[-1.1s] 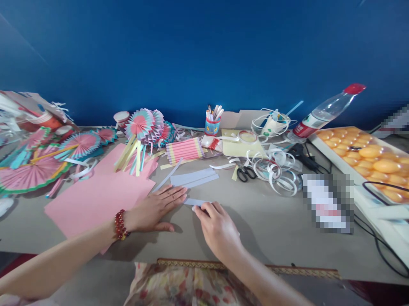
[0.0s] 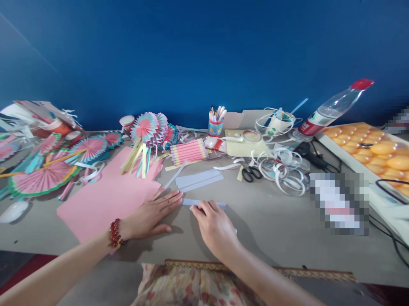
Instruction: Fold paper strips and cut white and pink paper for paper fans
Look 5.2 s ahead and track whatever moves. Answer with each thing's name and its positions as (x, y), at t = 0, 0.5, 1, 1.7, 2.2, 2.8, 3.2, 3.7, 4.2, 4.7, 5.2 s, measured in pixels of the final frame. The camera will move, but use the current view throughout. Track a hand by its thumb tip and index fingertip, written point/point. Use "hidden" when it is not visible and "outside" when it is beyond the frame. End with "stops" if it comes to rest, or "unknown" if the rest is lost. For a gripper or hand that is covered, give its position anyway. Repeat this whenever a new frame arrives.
small craft knife: (192, 208) (191, 209) (193, 208) (190, 210) (190, 209) (189, 211) (188, 212) (188, 233) (234, 207) stops
left hand: (172, 230)/(184, 202) (171, 227)/(181, 201) (174, 210)/(185, 204) (175, 210)/(186, 206) (175, 207)/(187, 206) (173, 205)/(186, 207) (173, 208)/(187, 207) (174, 209)/(186, 206) (182, 204)/(180, 204) (188, 195)/(188, 193) (197, 205)/(197, 195)
right hand: (200, 215)/(192, 209) (200, 214)/(192, 209) (202, 211)/(193, 208) (199, 213)/(192, 210) (198, 213)/(191, 211) (197, 217)/(190, 213) (196, 218)/(189, 215) (198, 235)/(190, 234) (251, 216)/(237, 207) stops

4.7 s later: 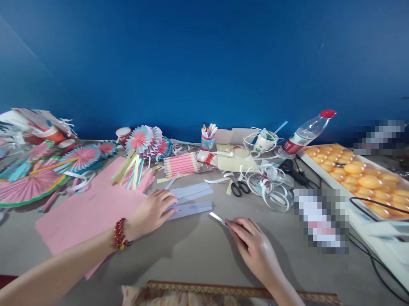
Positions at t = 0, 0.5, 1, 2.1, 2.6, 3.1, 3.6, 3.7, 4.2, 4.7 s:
small craft knife: (223, 221) (224, 221) (229, 221) (236, 221) (227, 222) (220, 227) (221, 227) (220, 226) (219, 227) (215, 228)
folded light blue paper strip: (189, 210) (190, 211) (195, 216) (188, 223) (197, 219) (197, 221) (204, 221) stops
left hand: (177, 209)/(177, 206) (186, 219)/(186, 209) (186, 212)/(185, 216) (185, 218)/(189, 224) (192, 227)/(196, 220) (192, 230)/(198, 225) (196, 254)/(211, 224) stops
right hand: (237, 231)/(225, 223) (238, 231)/(226, 223) (243, 233)/(231, 223) (249, 232)/(239, 221) (241, 230)/(228, 223) (237, 233)/(223, 229) (234, 232)/(220, 227) (234, 232)/(221, 227) (233, 234)/(220, 229) (228, 237)/(216, 229)

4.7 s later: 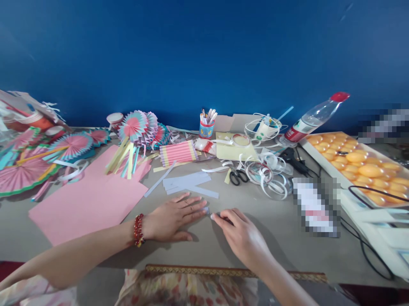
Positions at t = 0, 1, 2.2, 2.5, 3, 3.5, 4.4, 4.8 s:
small craft knife: (213, 216) (207, 218) (196, 219) (192, 218) (183, 218) (181, 219) (175, 219) (175, 219)
folded light blue paper strip: (204, 210) (198, 211) (191, 211) (190, 211) (186, 211) (183, 212) stops
left hand: (193, 240)/(209, 211) (182, 240)/(198, 210) (171, 243)/(187, 209) unknown
right hand: (225, 224)/(214, 217) (217, 225)/(207, 217) (205, 224)/(195, 219) (201, 224)/(192, 219) (191, 225)/(184, 221) (190, 226)/(181, 220) (185, 225)/(176, 218) (183, 224)/(176, 220)

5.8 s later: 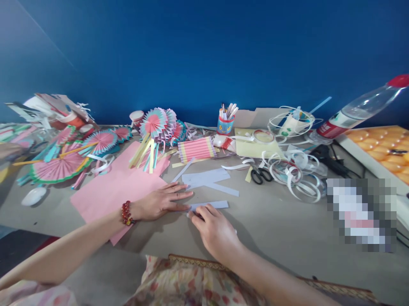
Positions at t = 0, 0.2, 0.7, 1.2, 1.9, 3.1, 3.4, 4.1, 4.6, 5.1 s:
small craft knife: (189, 215) (189, 216) (191, 242) (248, 219) (248, 215) (247, 215) (243, 215) (239, 219) (236, 218) (236, 222)
folded light blue paper strip: (202, 206) (202, 206) (201, 206) (207, 204) (206, 201) (204, 206) (213, 210) (199, 205) stops
left hand: (175, 206)/(191, 209) (175, 206)/(192, 209) (179, 211)/(192, 208) (196, 201)/(195, 204) (197, 195)/(195, 194) (197, 195)/(197, 199) (207, 214)/(212, 206) (212, 244)/(229, 214) (213, 247)/(230, 212) (212, 249)/(230, 212)
right hand: (197, 221)/(190, 216) (197, 222)/(189, 216) (203, 246)/(194, 243) (263, 230)/(249, 220) (264, 227)/(251, 218) (263, 227)/(250, 217) (260, 225)/(244, 218) (253, 225)/(239, 220) (252, 227)/(237, 221) (250, 229)/(234, 221)

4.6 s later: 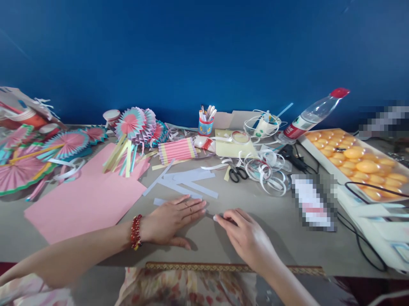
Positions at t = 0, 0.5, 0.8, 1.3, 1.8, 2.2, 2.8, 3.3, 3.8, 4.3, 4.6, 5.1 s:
small craft knife: (215, 218) (215, 221) (212, 220) (206, 219) (200, 219) (193, 217) (191, 216) (183, 214) (184, 212) (180, 213) stops
folded light blue paper strip: (179, 207) (179, 207) (185, 208) (194, 210) (195, 210) (195, 210) (186, 209) (183, 208) (180, 206) (180, 206) stops
right hand: (229, 224)/(216, 220) (228, 227)/(213, 220) (223, 228)/(209, 220) (219, 228)/(207, 221) (210, 226)/(200, 220) (202, 224)/(192, 217) (200, 223)/(191, 217) (193, 221)/(185, 216) (196, 216)/(185, 212) (190, 219)/(180, 214) (190, 217)/(181, 214) (189, 216)/(180, 213)

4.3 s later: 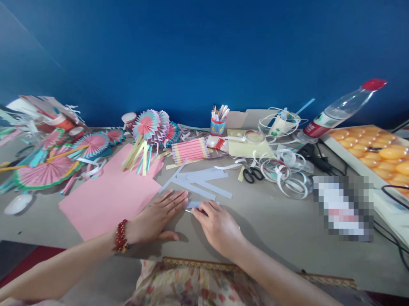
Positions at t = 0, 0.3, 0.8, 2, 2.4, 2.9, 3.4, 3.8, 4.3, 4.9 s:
small craft knife: (193, 212) (194, 211) (192, 211) (186, 213) (186, 213) (183, 214) (192, 222) (256, 190) (264, 195) (255, 198)
folded light blue paper strip: (193, 205) (191, 204) (190, 205) (191, 204) (192, 204) (192, 203) (194, 204) (203, 198) (212, 188) hidden
light blue paper strip: (214, 189) (214, 189) (214, 189) (214, 189) (214, 189) (214, 189) (214, 189) (217, 190) (221, 186) (214, 179)
left hand: (179, 239)/(190, 201) (172, 241)/(182, 204) (171, 239)/(183, 203) (166, 233)/(183, 205) (165, 236)/(182, 204) unknown
right hand: (203, 218)/(193, 213) (203, 216)/(194, 212) (202, 215)/(193, 211) (195, 217)/(187, 214) (194, 218)/(186, 213) (192, 220)/(184, 215) (205, 223)/(194, 220) (259, 191)/(251, 180) (264, 195)/(257, 185) (257, 199)/(250, 191)

